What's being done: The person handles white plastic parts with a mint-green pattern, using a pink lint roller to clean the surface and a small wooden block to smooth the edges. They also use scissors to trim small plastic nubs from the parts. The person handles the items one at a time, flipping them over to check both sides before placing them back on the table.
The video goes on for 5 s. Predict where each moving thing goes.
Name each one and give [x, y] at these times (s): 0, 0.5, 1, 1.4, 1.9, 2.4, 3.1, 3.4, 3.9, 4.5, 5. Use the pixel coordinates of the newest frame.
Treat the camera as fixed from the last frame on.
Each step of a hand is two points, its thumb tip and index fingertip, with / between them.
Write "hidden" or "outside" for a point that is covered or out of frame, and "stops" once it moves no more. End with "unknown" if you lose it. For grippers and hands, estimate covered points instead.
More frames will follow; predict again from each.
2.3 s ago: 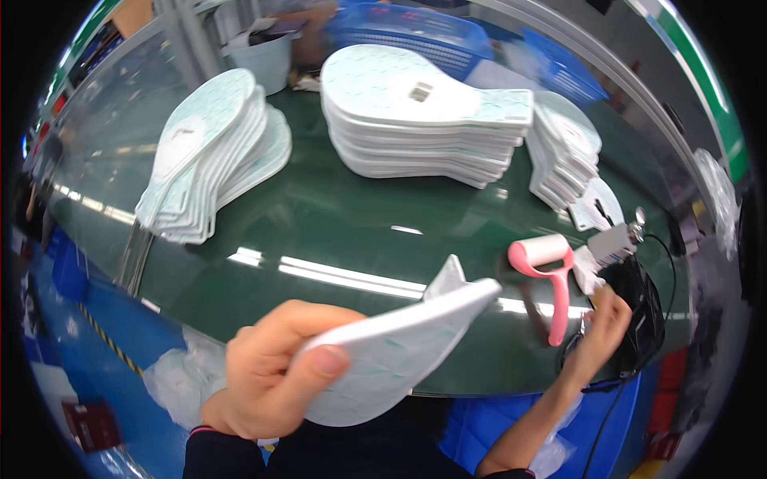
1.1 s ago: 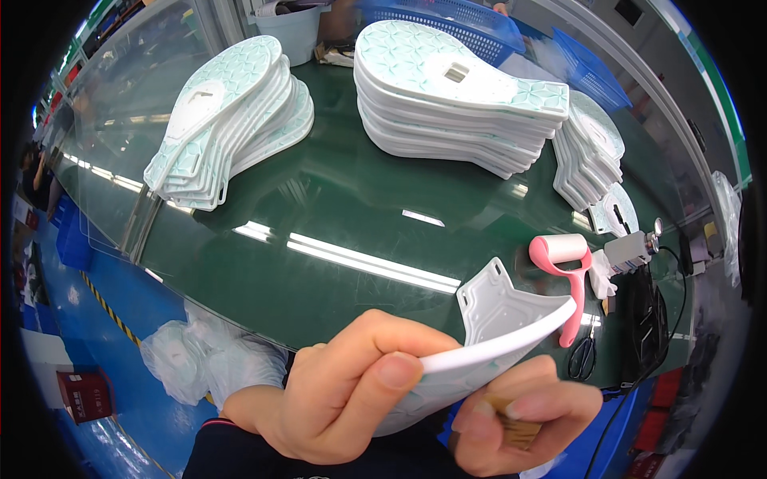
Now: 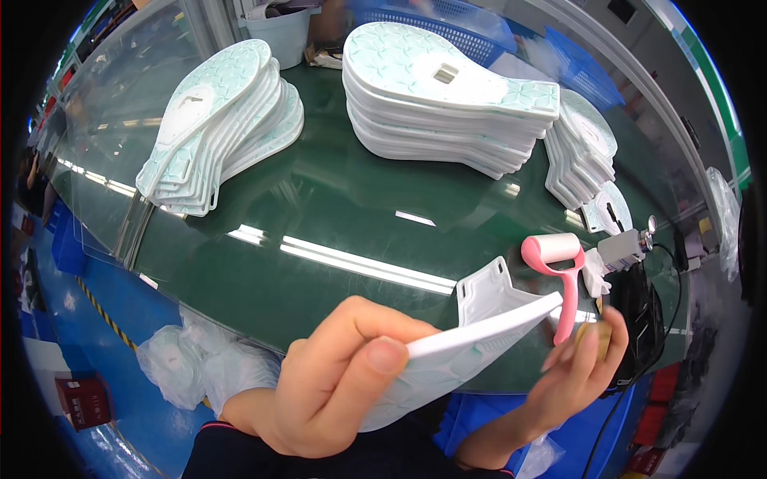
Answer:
white plastic panel with mint pattern: [449, 357] [442, 359] [497, 272] [465, 286] [457, 290] [493, 303] [605, 240] [595, 254] [431, 235] [450, 299] [494, 273]
small tan block: [593, 338] hidden hidden hidden [592, 306] stops
left hand: [393, 347]/[420, 341] [375, 315]/[412, 321] [385, 359]/[380, 238] [360, 353]/[327, 243] [344, 353]/[311, 254] [372, 352]/[377, 236] outside/[466, 363] outside/[462, 389] [463, 423]/[434, 226] [270, 291]/[367, 245] [359, 386]/[341, 227]
right hand: [597, 332]/[606, 313] [600, 325]/[605, 279] [584, 312]/[584, 267] [546, 369]/[545, 305] [551, 387]/[522, 333] [572, 380]/[525, 294] [713, 249]/[632, 155] [689, 253]/[616, 163] [456, 349]/[450, 291] [498, 407]/[471, 316] [574, 335]/[503, 278]

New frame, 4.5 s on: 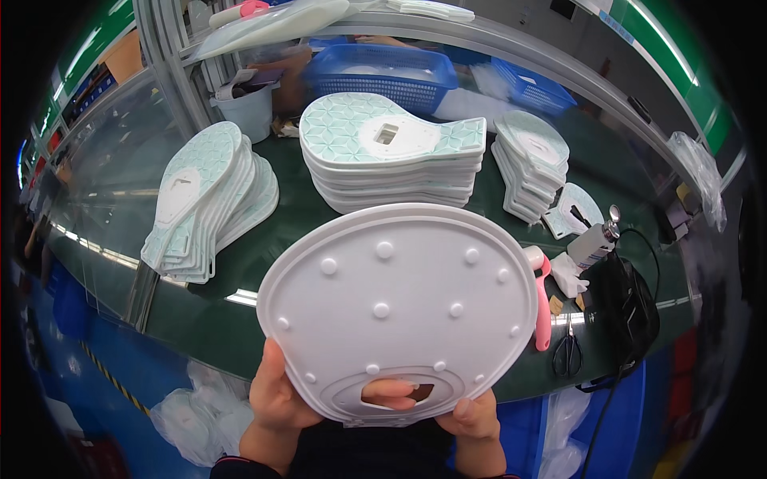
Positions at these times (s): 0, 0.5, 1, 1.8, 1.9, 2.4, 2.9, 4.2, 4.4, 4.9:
white plastic panel with mint pattern: [398, 323] [424, 297] [468, 269] [441, 287] [432, 290] [399, 351] [411, 348] [406, 347] [400, 346] [409, 343]
black scissors: [567, 353] [567, 353] [567, 353] [567, 353] [567, 353] [567, 353] [567, 353] [567, 353] [562, 343] [570, 324]
left hand: [261, 332]/[330, 293] [322, 386]/[306, 281] [400, 469]/[404, 368] [398, 453]/[426, 392] [395, 450]/[418, 389] [387, 404]/[395, 379] [403, 407]/[410, 384] [387, 408]/[395, 377] [378, 400]/[387, 375] [391, 394]/[400, 368]
right hand: [458, 406]/[429, 336] [518, 334]/[448, 300] [625, 217]/[504, 173] [506, 255]/[460, 204] [485, 262]/[444, 219] [569, 313]/[573, 303] [556, 311]/[565, 300] [565, 306]/[568, 293] [573, 342]/[580, 330] [577, 319]/[581, 306]

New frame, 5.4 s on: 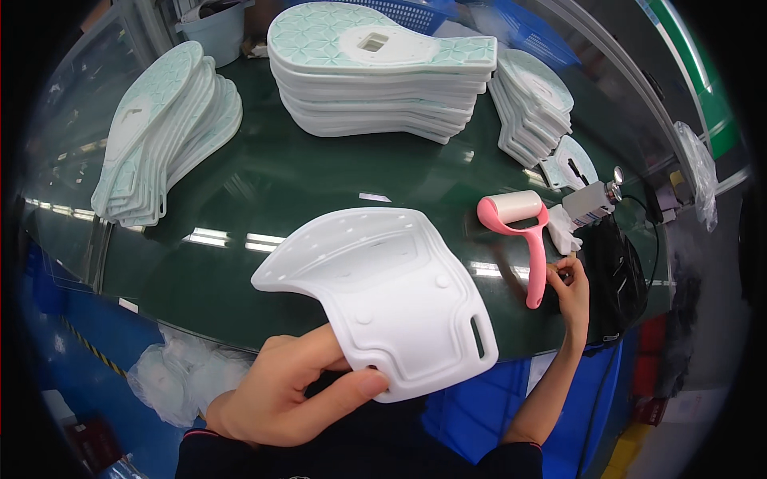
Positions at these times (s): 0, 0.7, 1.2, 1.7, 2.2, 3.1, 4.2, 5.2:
white plastic panel with mint pattern: [389, 297] [398, 285] [393, 281] [395, 286] [395, 283] [386, 290] [357, 294] [356, 293]
small tan block: [560, 273] [468, 402] [448, 412] [464, 412] [452, 408] [514, 394] [539, 290] [554, 297]
left hand: [374, 381]/[389, 337] [380, 371]/[382, 309] [385, 371]/[384, 323] [383, 369]/[385, 327] [384, 368]/[379, 328] [356, 374]/[350, 331] [338, 371]/[334, 340] [340, 369]/[342, 343]
right hand: [548, 270]/[555, 266] [453, 399]/[477, 372] [419, 387]/[453, 377] [416, 392]/[454, 380] [411, 382]/[440, 374] [462, 378]/[502, 371] [557, 283]/[561, 276] [550, 279]/[566, 275]

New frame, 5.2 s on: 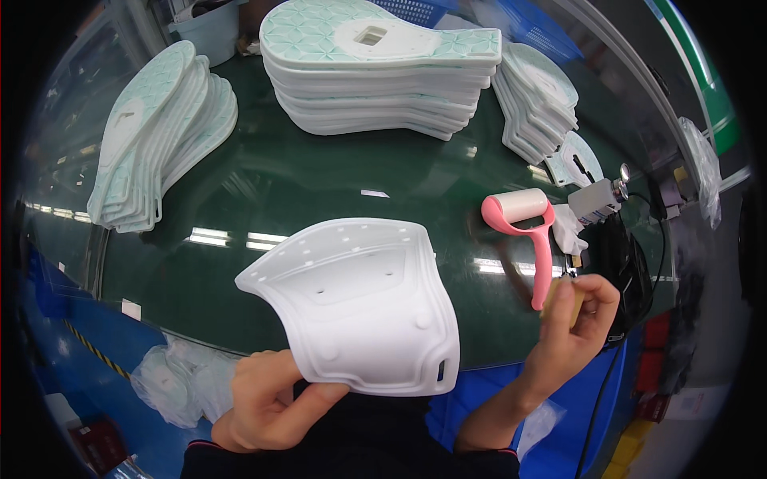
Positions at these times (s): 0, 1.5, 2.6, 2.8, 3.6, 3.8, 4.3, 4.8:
white plastic panel with mint pattern: [360, 302] [397, 360] [375, 369] [389, 385] [378, 401] [385, 383] [372, 347] [359, 311]
pink lint roller: [526, 228] [526, 228] [526, 228] [526, 228] [526, 228] [526, 228] [528, 227] [454, 396]
small tan block: [563, 302] hidden hidden hidden hidden hidden hidden [543, 268]
left hand: [343, 382]/[345, 355] [331, 380]/[338, 380] [339, 402]/[334, 399] [343, 410]/[351, 401] [326, 425]/[348, 406] [328, 416]/[345, 399] [308, 415]/[320, 407] [335, 398]/[345, 387]
right hand: [560, 284]/[577, 280] [499, 350]/[489, 272] [436, 406]/[442, 343] [459, 366]/[465, 324] [399, 385]/[398, 343] [505, 378]/[434, 330] [539, 247]/[550, 238] [518, 406]/[524, 357]

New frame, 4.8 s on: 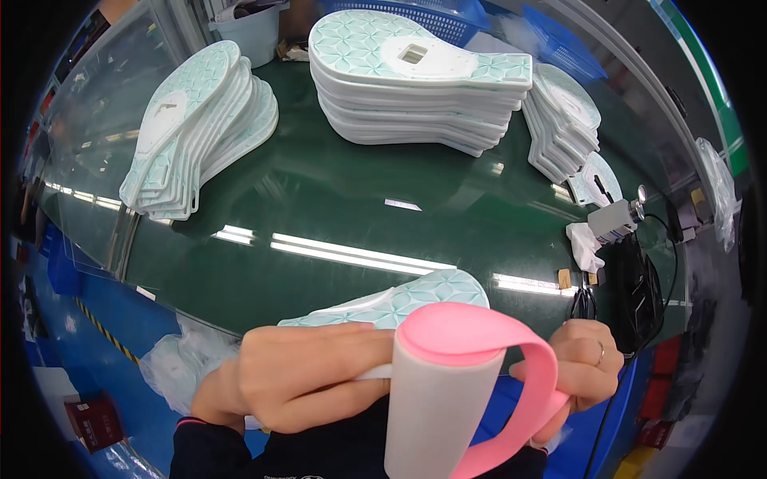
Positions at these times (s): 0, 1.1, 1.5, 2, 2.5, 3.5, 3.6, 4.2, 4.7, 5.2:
white plastic panel with mint pattern: [401, 305] [390, 358] [397, 366] [411, 365] [426, 340] [414, 327] [419, 326] [437, 332] [444, 291] [468, 335]
pink lint roller: [479, 389] [552, 235] [559, 237] stops
left hand: [370, 386]/[383, 374] [317, 426]/[321, 424] [333, 430]/[326, 426] [361, 419]/[351, 362] [395, 409]/[331, 278] [384, 368]/[373, 349] [382, 364]/[370, 322] [392, 343]/[415, 305] [355, 353]/[334, 324] [369, 373]/[361, 346]
right hand: [536, 401]/[543, 359] [574, 256]/[580, 242] [485, 397]/[541, 322] [433, 390]/[445, 364] [518, 361]/[537, 333] [450, 334]/[463, 311] [462, 335]/[481, 307] [452, 362]/[488, 322] [474, 365]/[509, 283] [496, 385]/[541, 299]

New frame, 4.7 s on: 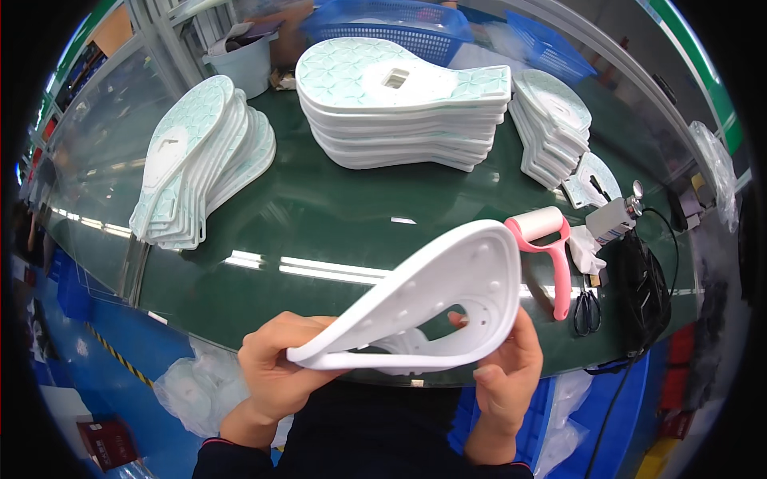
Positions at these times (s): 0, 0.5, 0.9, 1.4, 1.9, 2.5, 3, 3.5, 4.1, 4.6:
white plastic panel with mint pattern: [431, 305] [454, 346] [411, 327] [403, 347] [409, 331] [393, 308] [367, 54] [381, 64] stops
white plastic panel with mint pattern: [176, 139] [176, 139] [176, 139] [176, 139] [176, 139] [176, 139] [176, 139] [173, 149] [309, 237] [462, 291]
left hand: [350, 367]/[329, 342] [363, 385]/[352, 360] [344, 350]/[331, 330] [359, 335]/[368, 315] [361, 350]/[364, 333] [329, 276]/[331, 238] [258, 17]/[266, 17] [222, 134]/[210, 109] [245, 222]/[260, 186] [368, 315]/[358, 250]
right hand: [465, 373]/[496, 293] [485, 391]/[526, 306] [442, 399]/[489, 329] [428, 398]/[460, 353] [451, 348]/[481, 289] [487, 292]/[415, 283] [538, 113]/[536, 90] [494, 256]/[494, 218] [370, 379]/[397, 272] [543, 332]/[504, 286]

